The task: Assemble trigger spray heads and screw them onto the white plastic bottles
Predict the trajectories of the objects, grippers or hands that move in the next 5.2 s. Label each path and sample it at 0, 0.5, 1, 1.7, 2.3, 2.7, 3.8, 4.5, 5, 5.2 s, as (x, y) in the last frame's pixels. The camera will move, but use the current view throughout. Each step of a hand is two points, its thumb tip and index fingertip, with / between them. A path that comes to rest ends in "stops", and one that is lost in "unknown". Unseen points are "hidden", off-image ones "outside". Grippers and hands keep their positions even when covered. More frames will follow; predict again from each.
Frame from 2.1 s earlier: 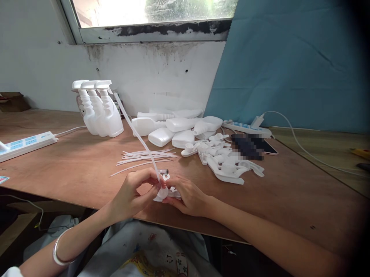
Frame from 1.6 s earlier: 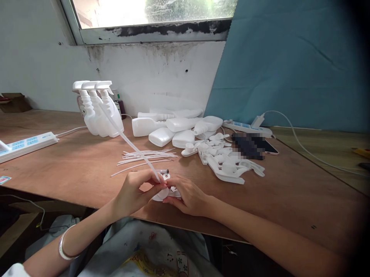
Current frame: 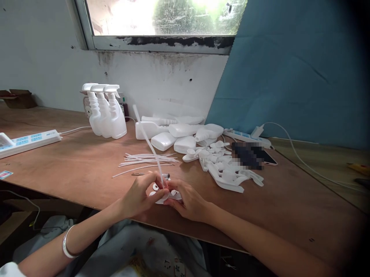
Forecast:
white trigger spray head: (163, 197) (167, 183) (141, 165) (134, 162) (134, 162) (133, 162) (149, 182) stops
thin white dip tube: (151, 146) (211, 140) (203, 181) (175, 122) (174, 138) (172, 134) hidden hidden hidden hidden
white plastic bottle: (210, 132) (210, 132) (210, 132) (208, 132) (227, 108) (239, 98) (211, 160) stops
left hand: (167, 191)/(165, 189) (168, 188)/(165, 181) (139, 157)/(141, 166) (131, 154)/(134, 166) (132, 155)/(134, 162) (130, 154)/(132, 159) (156, 169)/(159, 178) (162, 178)/(155, 172) (163, 182)/(154, 171) (162, 183)/(155, 170)
right hand: (167, 200)/(165, 187) (174, 187)/(175, 167) (182, 183)/(181, 172) (209, 127)/(210, 130) (215, 111)/(216, 112) (218, 103)/(220, 107) (179, 177)/(179, 175) stops

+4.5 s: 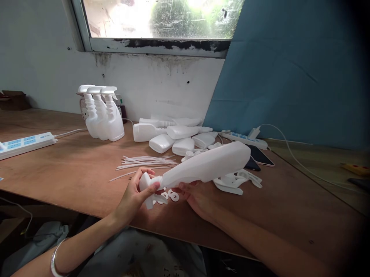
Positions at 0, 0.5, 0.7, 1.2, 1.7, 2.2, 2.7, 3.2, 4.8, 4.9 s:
white trigger spray head: (147, 186) (146, 186) (146, 188) (147, 189) (146, 190) (147, 188) (147, 196) (113, 182) (116, 165) (116, 165)
white plastic bottle: (213, 163) (212, 163) (211, 163) (211, 164) (211, 163) (212, 163) (212, 164) (187, 148) (191, 166) (192, 164)
left hand: (161, 182)/(154, 176) (162, 187)/(152, 175) (160, 187)/(153, 174) (160, 190)/(154, 174) (160, 193)/(155, 177) (158, 190)/(155, 175) (161, 196)/(159, 185) (132, 169)/(132, 170) (132, 162)/(132, 162) (132, 163)/(132, 161)
right hand: (177, 184)/(178, 179) (178, 184)/(179, 180) (178, 184)/(179, 181) (177, 185)/(179, 181) (178, 186)/(179, 182) (178, 184)/(180, 182) (176, 189)/(178, 186) (200, 158)/(236, 128) (208, 169)/(219, 149) (205, 169)/(219, 146)

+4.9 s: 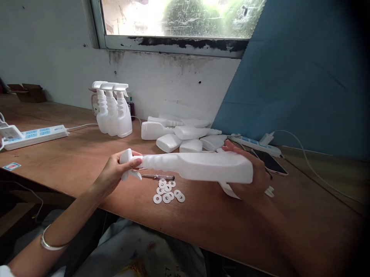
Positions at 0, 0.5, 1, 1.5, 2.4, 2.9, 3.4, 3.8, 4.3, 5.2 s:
white trigger spray head: (126, 161) (125, 160) (127, 169) (125, 160) (125, 160) (124, 161) (121, 159) stops
white plastic bottle: (203, 166) (201, 162) (201, 175) (203, 164) (203, 162) (196, 150) (191, 158) (193, 160) (189, 160) (186, 153)
left hand: (142, 160)/(141, 158) (140, 156)/(139, 158) (141, 154)/(139, 158) (141, 163)/(139, 158) (141, 158)/(140, 158) (137, 153)/(138, 157) (136, 152)/(137, 155) (137, 155)/(138, 156) (137, 156)/(136, 156) (134, 151)/(132, 156)
right hand: (216, 172)/(233, 149) (212, 170)/(236, 148) (218, 183)/(238, 184) (213, 173)/(243, 148) (214, 174)/(245, 161) (223, 166)/(234, 147) (208, 183)/(229, 166) (210, 176)/(227, 161) (222, 163)/(229, 170) (218, 169)/(221, 162)

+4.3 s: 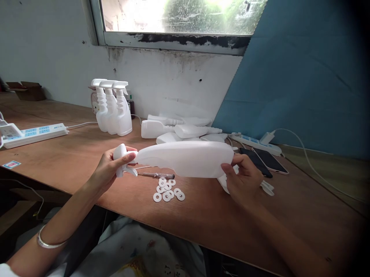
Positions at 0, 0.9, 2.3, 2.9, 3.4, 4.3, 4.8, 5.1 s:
white trigger spray head: (120, 156) (120, 158) (120, 156) (122, 157) (121, 157) (122, 158) (129, 170) (126, 159)
white plastic bottle: (190, 158) (186, 151) (185, 156) (186, 164) (188, 162) (185, 164) (191, 165) (190, 160)
left hand: (136, 154)/(136, 154) (134, 149)/(132, 154) (134, 152)/(136, 153) (137, 154)/(138, 156) (137, 155)/(137, 155) (134, 148)/(137, 149) (138, 155)/(150, 157) (128, 142)/(146, 149)
right hand: (222, 161)/(229, 168) (218, 167)/(221, 161) (213, 170)/(217, 158) (224, 170)/(221, 170) (216, 166)/(219, 161) (201, 174)/(214, 151) (213, 171)/(219, 175) (210, 168)/(221, 162)

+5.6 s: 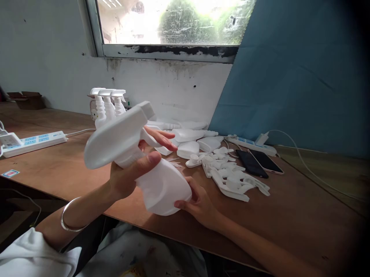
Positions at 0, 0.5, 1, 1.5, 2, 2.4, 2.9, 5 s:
white trigger spray head: (119, 137) (137, 136) (147, 130) (153, 130) (121, 123) (96, 87) (105, 95) (129, 94)
white plastic bottle: (162, 185) (168, 184) (170, 184) (171, 184) (158, 171) (116, 126) (117, 131) (131, 125)
white trigger spray head: (194, 162) (194, 162) (194, 162) (194, 162) (194, 162) (194, 162) (194, 162) (200, 156)
left hand: (166, 148)/(167, 150) (169, 154)/(168, 146) (175, 153)/(177, 146) (178, 153)/(183, 153) (160, 187)/(146, 190) (124, 139)/(112, 136) (123, 146)/(114, 146) (145, 203)/(154, 197)
right hand: (176, 203)/(177, 185) (174, 200)/(176, 186) (175, 199)/(174, 181) (174, 199)/(173, 178) (177, 194)/(178, 178) (180, 186)/(180, 177) (180, 186)/(179, 178) (190, 178)/(187, 179)

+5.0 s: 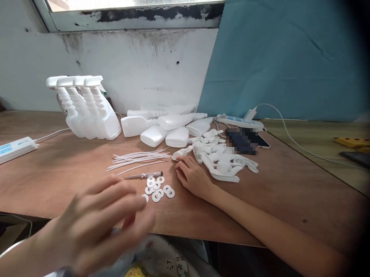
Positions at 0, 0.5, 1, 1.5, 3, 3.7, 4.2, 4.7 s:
white trigger spray head: (181, 154) (177, 159) (178, 167) (178, 169) (172, 210) (175, 209) (174, 207) (174, 206)
white ring washer: (145, 199) (143, 198) (142, 197) (163, 174) (170, 202) (172, 204) (171, 201) (169, 199)
left hand: (128, 213)/(137, 205) (144, 199)/(144, 196) (144, 197)/(144, 194) (165, 178)/(167, 176) (172, 211)/(171, 204) (172, 212)/(175, 207) (172, 211)/(173, 209) (173, 205)/(171, 202)
right hand: (179, 169)/(176, 171) (183, 168)/(181, 164) (182, 170)/(184, 154) (180, 174)/(179, 166) (179, 214)/(176, 208) (177, 216)/(172, 210) (175, 214)/(171, 207) (186, 201)/(182, 188)

